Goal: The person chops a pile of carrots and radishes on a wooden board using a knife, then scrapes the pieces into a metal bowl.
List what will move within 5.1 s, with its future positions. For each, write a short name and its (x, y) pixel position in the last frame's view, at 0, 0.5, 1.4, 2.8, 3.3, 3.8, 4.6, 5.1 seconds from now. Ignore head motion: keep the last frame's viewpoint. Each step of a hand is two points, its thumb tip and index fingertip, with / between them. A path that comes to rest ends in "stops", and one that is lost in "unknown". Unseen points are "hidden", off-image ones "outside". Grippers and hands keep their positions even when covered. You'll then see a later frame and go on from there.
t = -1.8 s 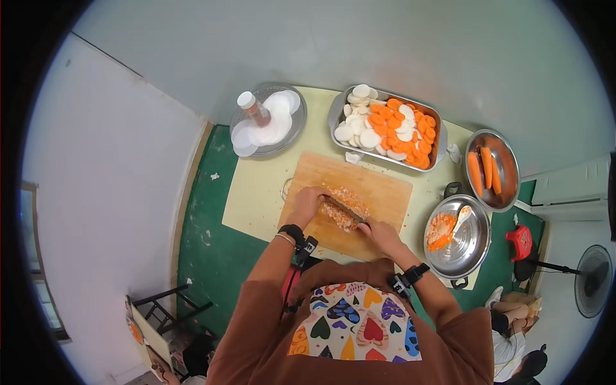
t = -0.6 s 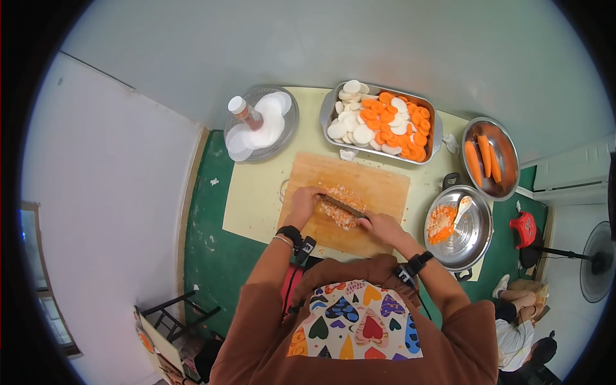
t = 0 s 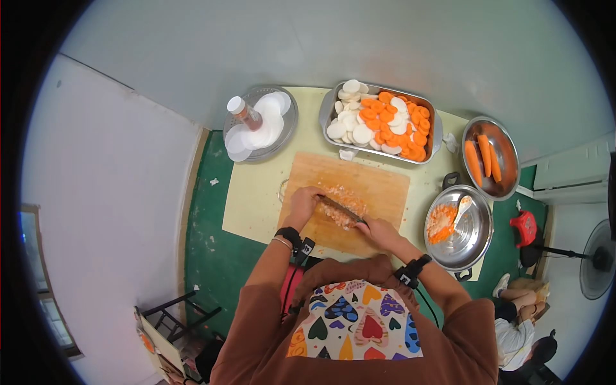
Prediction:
kitchen knife with dark handle: (342, 209) (337, 210) (345, 205) (343, 228) (344, 206) (344, 206) (345, 201) (346, 199)
left hand: (317, 198)/(324, 193) (315, 199)/(321, 195) (320, 201)/(323, 197) (320, 223)/(322, 218) (318, 203)/(320, 199) stops
right hand: (355, 224)/(364, 223) (352, 227)/(362, 227) (360, 212)/(369, 212) (359, 241)/(367, 238) (364, 219)/(368, 210) (364, 217)/(367, 211) (368, 209)/(366, 199) (367, 202)/(377, 202)

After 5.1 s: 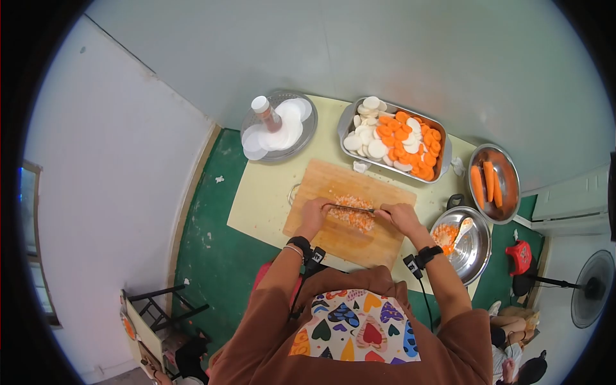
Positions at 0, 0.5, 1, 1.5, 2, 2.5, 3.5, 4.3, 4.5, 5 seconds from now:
left hand: (331, 206)/(332, 202) (330, 205)/(331, 202) (329, 205)/(330, 201) (327, 206)/(328, 202) (328, 200)/(329, 198) (329, 206)/(331, 203) (338, 195)/(340, 194) (330, 203)/(332, 200) stops
right hand: (376, 213)/(385, 215) (373, 207)/(385, 208) (379, 192)/(389, 204) (379, 195)/(388, 208) (381, 194)/(389, 206) (378, 205)/(387, 219) (391, 197)/(397, 210) (379, 210)/(387, 225) (380, 211)/(387, 226) (378, 217)/(385, 230)

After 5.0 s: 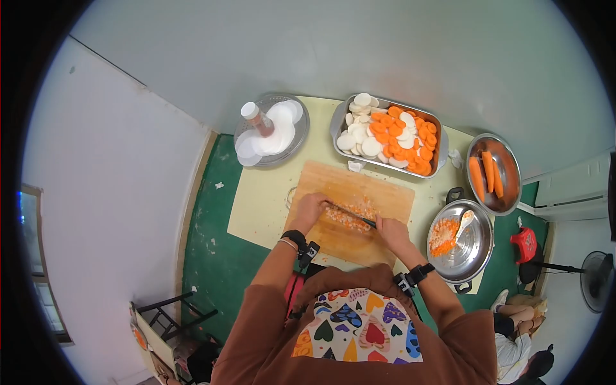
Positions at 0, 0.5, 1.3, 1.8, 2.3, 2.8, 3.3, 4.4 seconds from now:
right hand: (376, 217)/(384, 229) (380, 217)/(388, 230) (386, 221)/(392, 235) (384, 220)/(390, 234) (386, 214)/(394, 227) (389, 212)/(395, 225) (389, 210)/(395, 223) (387, 217)/(392, 231)

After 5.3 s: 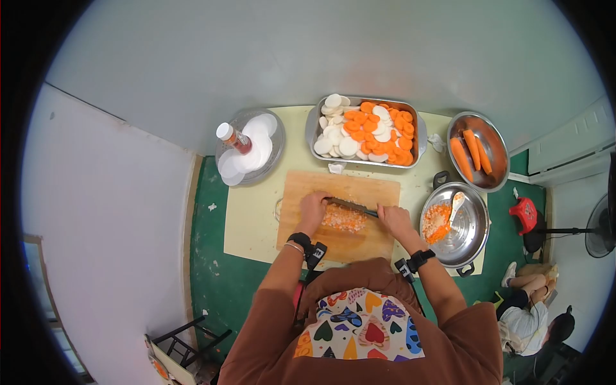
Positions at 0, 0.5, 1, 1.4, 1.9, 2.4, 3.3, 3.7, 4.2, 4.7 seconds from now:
kitchen knife with dark handle: (352, 206) (348, 218) (344, 233) (344, 229) (349, 221) (346, 216) (346, 197) (347, 212) (342, 214) (341, 212)
left hand: (325, 198)/(329, 194) (323, 210)/(327, 206) (315, 227)/(319, 222) (316, 223)/(319, 218) (324, 215)/(327, 211) (323, 211)/(325, 208) (322, 195)/(323, 191) (323, 208)/(324, 204) (318, 211)/(320, 208) (319, 213)/(320, 209)
right hand: (378, 206)/(387, 217) (372, 221)/(380, 233) (370, 233)/(378, 244) (369, 228)/(377, 238) (373, 219)/(381, 232) (370, 213)/(379, 227) (369, 192)/(379, 204) (370, 206)/(381, 219) (364, 210)/(376, 223) (365, 216)/(374, 217)

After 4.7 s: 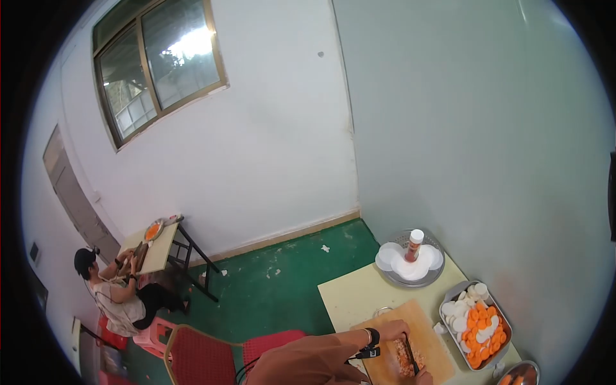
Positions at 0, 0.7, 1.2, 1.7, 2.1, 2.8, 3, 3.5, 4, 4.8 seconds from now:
kitchen knife with dark handle: (410, 353) (407, 353) (402, 353) (404, 354) (403, 354) (423, 371) (419, 359) (414, 350) stops
left hand: (403, 340)/(406, 338) (399, 338)/(402, 337) (399, 336)/(400, 337) (400, 336)/(403, 338) (398, 336)/(403, 338) (402, 321)/(410, 318) (399, 322)/(404, 321) stops
right hand: (417, 370)/(417, 377) (408, 369)/(411, 373) (409, 370)/(407, 377) (414, 371)/(406, 380) (411, 370)/(398, 383) outside (402, 377)/(397, 383) (399, 367)/(395, 376) (396, 360)/(394, 368) (401, 363)/(397, 370)

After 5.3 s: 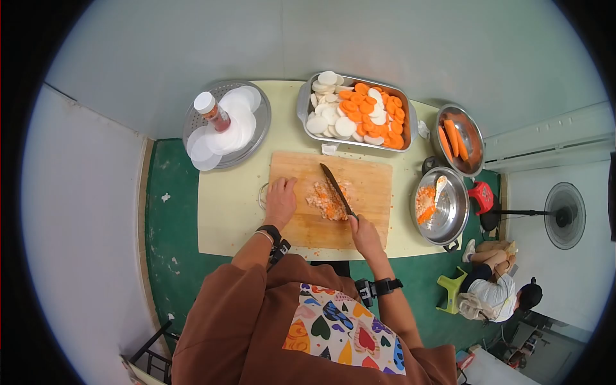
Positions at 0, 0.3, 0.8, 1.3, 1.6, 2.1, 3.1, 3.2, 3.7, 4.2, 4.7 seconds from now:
kitchen knife with dark handle: (338, 191) (345, 189) (345, 196) (312, 205) (331, 190) (331, 191) (329, 191) (331, 191) (333, 192) (339, 195) (338, 194)
left hand: (291, 192)/(295, 180) (290, 190)/(293, 180) (294, 189)/(296, 180) (285, 183)/(284, 175) (286, 188)/(288, 176) stops
right hand: (350, 216)/(355, 223) (355, 220)/(357, 225) (347, 224)/(349, 228) (326, 228)/(327, 233) (342, 221)/(344, 225) (339, 219)/(345, 226) (340, 217)/(347, 222) (342, 218)/(351, 223) (345, 217)/(350, 225) stops

